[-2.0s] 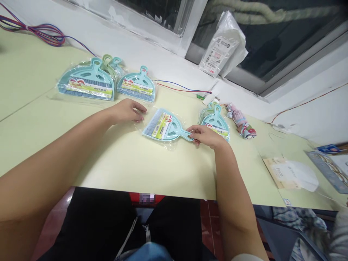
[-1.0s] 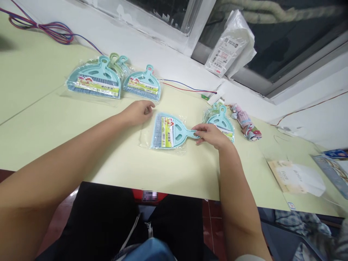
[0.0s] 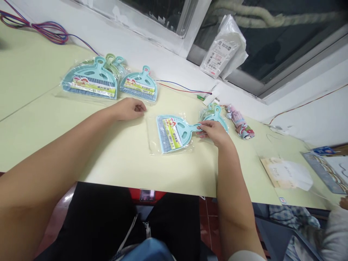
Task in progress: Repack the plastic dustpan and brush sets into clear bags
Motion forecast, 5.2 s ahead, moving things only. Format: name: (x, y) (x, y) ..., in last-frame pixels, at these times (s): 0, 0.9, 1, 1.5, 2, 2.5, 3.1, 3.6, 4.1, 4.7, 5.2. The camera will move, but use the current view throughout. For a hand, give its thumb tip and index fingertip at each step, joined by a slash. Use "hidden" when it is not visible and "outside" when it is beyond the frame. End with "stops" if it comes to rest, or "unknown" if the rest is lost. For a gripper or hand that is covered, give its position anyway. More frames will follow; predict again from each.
bagged blue dustpan and brush set: (175, 133) (216, 139) (214, 138) (216, 133) stops
left hand: (142, 116)/(146, 112) (144, 115)/(146, 112) (144, 115)/(146, 112) (144, 115)/(146, 111) (145, 114)/(146, 111) (141, 106)/(143, 97) (144, 109)/(146, 105) stops
right hand: (200, 127)/(198, 125) (227, 118)/(224, 116) (226, 117)/(220, 116) (223, 110)/(216, 109) (223, 100)/(220, 97) (162, 136)/(158, 130) (178, 126)/(178, 119) (179, 114)/(188, 111) (179, 112)/(189, 109) (181, 110)/(187, 107) (209, 107)/(219, 104)

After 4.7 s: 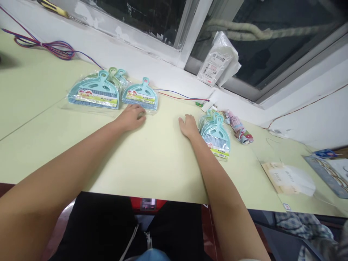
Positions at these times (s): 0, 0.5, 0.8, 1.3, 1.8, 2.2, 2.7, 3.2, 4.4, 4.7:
bagged blue dustpan and brush set: (216, 141) (216, 141) (216, 141) (216, 141) (216, 141) (219, 147) (223, 149) (227, 149) (231, 138) (230, 135)
stack of bagged dustpan sets: (209, 122) (209, 122) (209, 122) (209, 122) (209, 122) (211, 129) (214, 131) (218, 129) (219, 124) (219, 123)
right hand: (181, 118)/(186, 114) (208, 113)/(217, 111) (207, 116)/(213, 113) (208, 118)/(213, 115) (210, 120)/(217, 117) (214, 122)/(220, 119) (215, 123)/(222, 117) (222, 109)/(229, 113) (213, 143)/(226, 138) (210, 140)/(223, 131)

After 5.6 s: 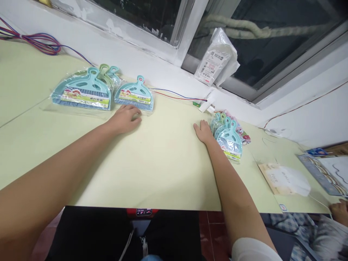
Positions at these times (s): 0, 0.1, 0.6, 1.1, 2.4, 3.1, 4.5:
light blue dustpan: (134, 94) (134, 94) (134, 94) (144, 118) (160, 126) (165, 126) (164, 128)
small blue hand brush: (136, 90) (136, 90) (136, 90) (141, 114) (157, 123) (162, 122) (161, 124)
colorful paper label card: (134, 97) (134, 97) (134, 97) (145, 120) (161, 128) (166, 128) (164, 131)
clear plastic bag: (134, 96) (134, 96) (134, 96) (144, 119) (160, 128) (164, 128) (163, 129)
left hand: (140, 120)/(141, 115) (140, 119)/(142, 115) (140, 120)/(141, 115) (168, 151)/(172, 149) (147, 119)/(148, 109) (148, 117)/(145, 113) (146, 114)/(142, 109)
right hand: (195, 124)/(198, 121) (195, 124)/(197, 121) (153, 153)/(151, 139) (171, 137)/(168, 132) (172, 132)/(173, 135) (175, 132)/(177, 133) (173, 135)/(177, 132)

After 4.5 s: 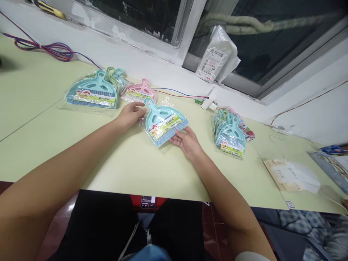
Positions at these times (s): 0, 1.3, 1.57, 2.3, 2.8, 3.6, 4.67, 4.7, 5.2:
light blue dustpan: (165, 124) (158, 134) (159, 134) (169, 132) (182, 137) (178, 139) (173, 133) (173, 133) (170, 130)
small blue hand brush: (163, 120) (155, 132) (155, 132) (166, 129) (179, 135) (176, 137) (171, 131) (171, 131) (168, 129)
colorful paper label card: (166, 127) (160, 137) (161, 137) (172, 133) (186, 138) (182, 139) (189, 135) (190, 134) (196, 140)
clear plastic bag: (165, 125) (153, 134) (153, 133) (141, 127) (144, 125) (147, 132) (129, 121) stops
left hand: (149, 111)/(145, 106) (148, 115)/(145, 117) (147, 114)/(144, 115) (137, 105)/(134, 105) (136, 105)/(131, 102) (152, 121)/(152, 113) (157, 131)/(159, 125) (157, 131)/(158, 125) (156, 129)/(156, 123)
right hand: (174, 130)/(178, 127) (170, 135)/(172, 132) (171, 134)/(173, 131) (181, 132)/(183, 129) (194, 136)/(192, 133) (189, 127)/(192, 132) (191, 131)/(191, 128) (192, 131)/(192, 128) (192, 135)/(194, 136)

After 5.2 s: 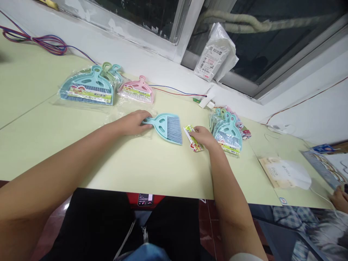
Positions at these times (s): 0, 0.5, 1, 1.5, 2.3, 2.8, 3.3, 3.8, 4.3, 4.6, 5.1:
light blue dustpan: (167, 128) (168, 127) (168, 128) (168, 126) (177, 120) (180, 139) (164, 156) (162, 151) (155, 151) (158, 167) (156, 167)
small blue hand brush: (166, 127) (166, 126) (166, 127) (167, 125) (175, 116) (176, 133) (166, 149) (174, 150) (193, 135) (186, 140) (185, 139)
colorful paper label card: (193, 138) (192, 138) (189, 135) (189, 134) hidden hidden hidden hidden (187, 129) stops
left hand: (153, 127)/(153, 121) (153, 127)/(153, 121) (153, 127)/(153, 121) (153, 126)/(154, 120) (161, 127)/(162, 118) (166, 134)/(167, 122) (170, 119)/(170, 114) (165, 111)/(164, 109) (159, 116)/(158, 114) (162, 129)/(162, 119) (156, 134)/(161, 133)
right hand: (190, 134)/(192, 134) (189, 133)/(192, 131) (188, 133)/(191, 131) (188, 133)/(190, 131) (177, 129)/(170, 122) (175, 134)/(173, 128) (169, 137)/(170, 135) (174, 140)/(175, 138) (195, 127)/(196, 125) (188, 134)/(187, 130) (187, 132)/(187, 130)

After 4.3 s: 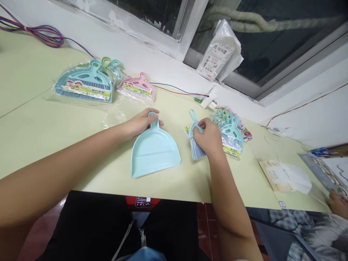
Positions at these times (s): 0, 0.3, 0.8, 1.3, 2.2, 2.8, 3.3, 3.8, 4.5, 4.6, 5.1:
light blue dustpan: (156, 152) (158, 168) (155, 169) (159, 151) stops
small blue hand brush: (195, 136) (187, 141) (186, 140) (187, 141) (187, 141) (187, 141) (187, 141) (187, 141) (187, 143) (188, 142) (192, 137)
clear plastic bag: (120, 117) (120, 117) (120, 117) (135, 121) (129, 117) stops
left hand: (161, 115)/(159, 114) (163, 129)/(163, 119) (156, 135)/(162, 133) (138, 104)/(142, 102) (146, 112)/(150, 109) (149, 109)/(150, 109) (148, 108)/(148, 108) (149, 108)/(149, 110) (151, 112)/(150, 114) stops
right hand: (197, 128)/(198, 126) (189, 134)/(188, 131) (188, 133)/(188, 131) (190, 131)/(190, 129) (189, 124)/(187, 121) (190, 122)/(188, 121) (190, 123)/(188, 121) (189, 130)/(188, 126) (188, 137)/(188, 133) (189, 136)/(190, 132) (192, 129)/(194, 125)

